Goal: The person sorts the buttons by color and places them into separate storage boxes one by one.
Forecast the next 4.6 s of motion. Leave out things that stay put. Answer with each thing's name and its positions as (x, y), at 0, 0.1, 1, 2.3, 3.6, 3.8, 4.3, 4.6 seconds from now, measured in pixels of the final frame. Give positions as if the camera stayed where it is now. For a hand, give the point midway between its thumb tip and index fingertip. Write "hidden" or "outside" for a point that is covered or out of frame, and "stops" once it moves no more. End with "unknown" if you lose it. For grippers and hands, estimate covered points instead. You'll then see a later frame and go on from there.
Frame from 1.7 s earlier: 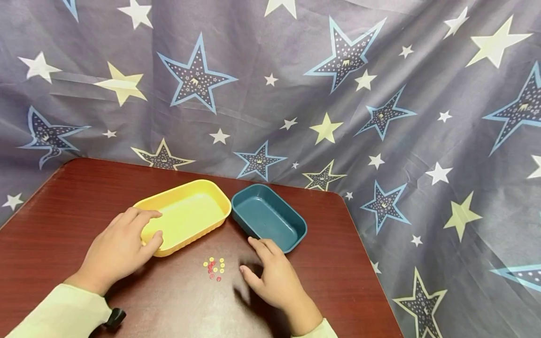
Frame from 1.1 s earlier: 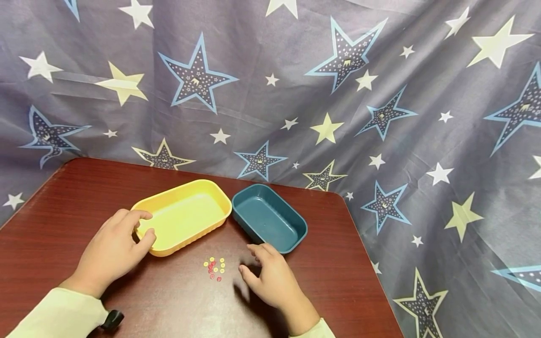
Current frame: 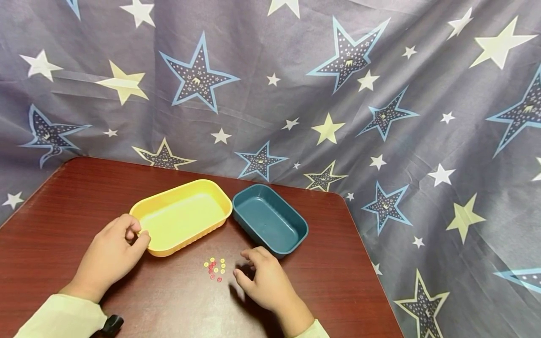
right hand: (234, 261) (233, 261) (227, 265) (217, 267) stops

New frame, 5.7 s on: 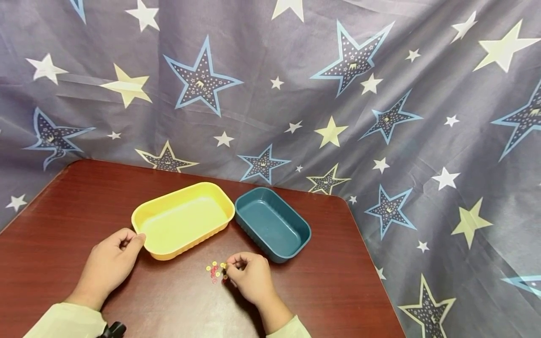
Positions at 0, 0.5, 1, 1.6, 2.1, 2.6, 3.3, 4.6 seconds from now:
small yellow button: (227, 266) (227, 262) (226, 260) (226, 252) (226, 245) (224, 240) (224, 231) (222, 214)
right hand: (225, 264) (226, 262) (224, 259) (226, 250) (225, 244) (222, 238) (222, 230) (219, 214)

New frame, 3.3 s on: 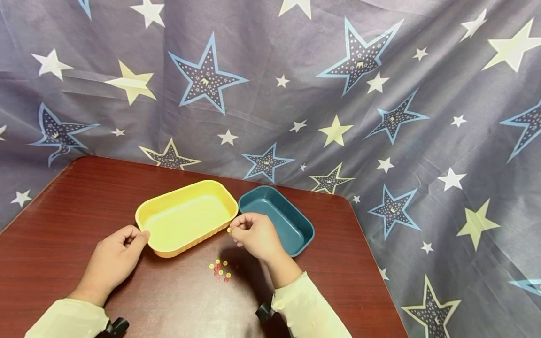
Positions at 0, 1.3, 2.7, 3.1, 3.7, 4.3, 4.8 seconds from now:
small yellow button: (228, 230) (226, 213) hidden hidden hidden hidden hidden
right hand: (226, 229) (223, 213) (215, 209) (222, 207) (227, 218) (226, 234) (226, 252)

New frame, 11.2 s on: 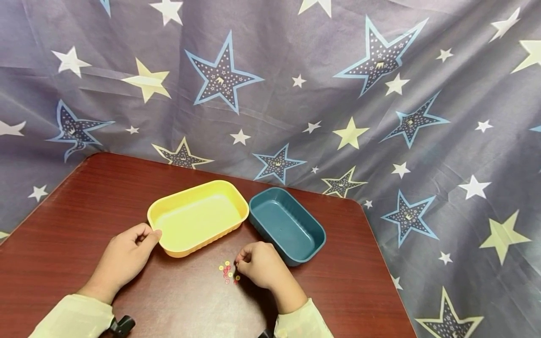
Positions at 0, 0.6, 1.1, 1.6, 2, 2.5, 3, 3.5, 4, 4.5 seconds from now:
small yellow button: (237, 263) (236, 246) (236, 227) (234, 211) hidden hidden hidden hidden hidden hidden
right hand: (235, 262) (234, 244) (233, 224) (230, 209) (228, 207) (227, 207) (229, 218) (231, 249) (229, 273) (231, 278)

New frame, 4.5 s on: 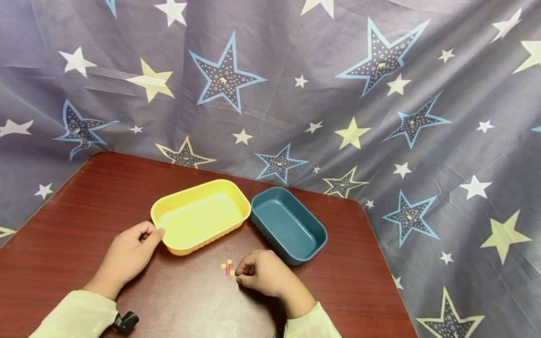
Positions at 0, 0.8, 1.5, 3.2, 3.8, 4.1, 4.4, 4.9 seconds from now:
small red button: hidden hidden hidden hidden (233, 274) (234, 269) (237, 262) (238, 259)
right hand: (234, 275) (235, 276) (234, 277) (232, 277) (231, 272) (234, 268) (236, 261) (235, 257)

